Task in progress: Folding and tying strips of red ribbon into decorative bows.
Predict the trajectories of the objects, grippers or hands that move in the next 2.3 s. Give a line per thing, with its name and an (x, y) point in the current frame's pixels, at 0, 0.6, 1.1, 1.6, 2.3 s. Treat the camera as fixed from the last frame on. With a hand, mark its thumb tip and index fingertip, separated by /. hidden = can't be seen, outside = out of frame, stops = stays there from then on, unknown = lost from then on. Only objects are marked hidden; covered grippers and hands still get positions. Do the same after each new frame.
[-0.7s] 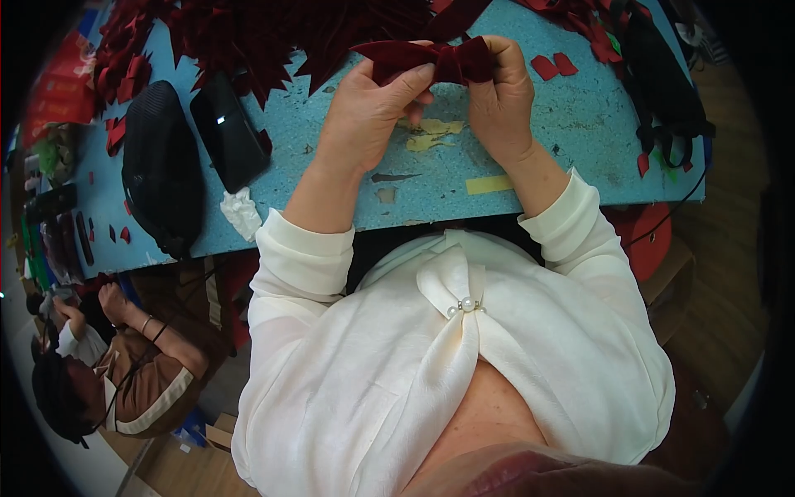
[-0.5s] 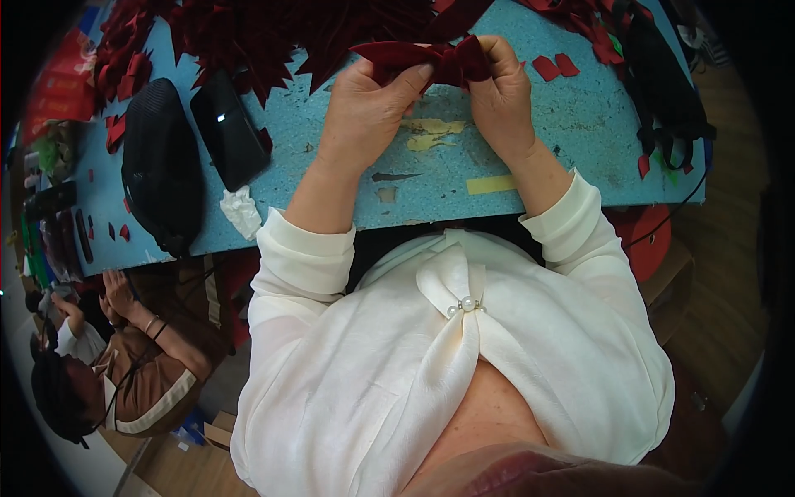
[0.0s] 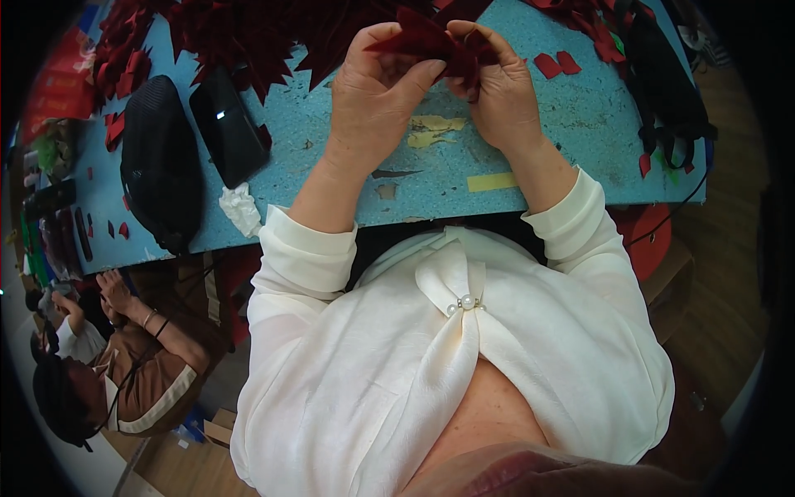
left hand: (441, 64)/(415, 33) (446, 76)/(425, 53) (438, 71)/(421, 49) (429, 68)/(415, 47) (420, 68)/(410, 43)
right hand: (473, 51)/(455, 26) (490, 42)/(474, 19) (485, 44)/(471, 21) (478, 50)/(464, 24) (476, 48)/(465, 23)

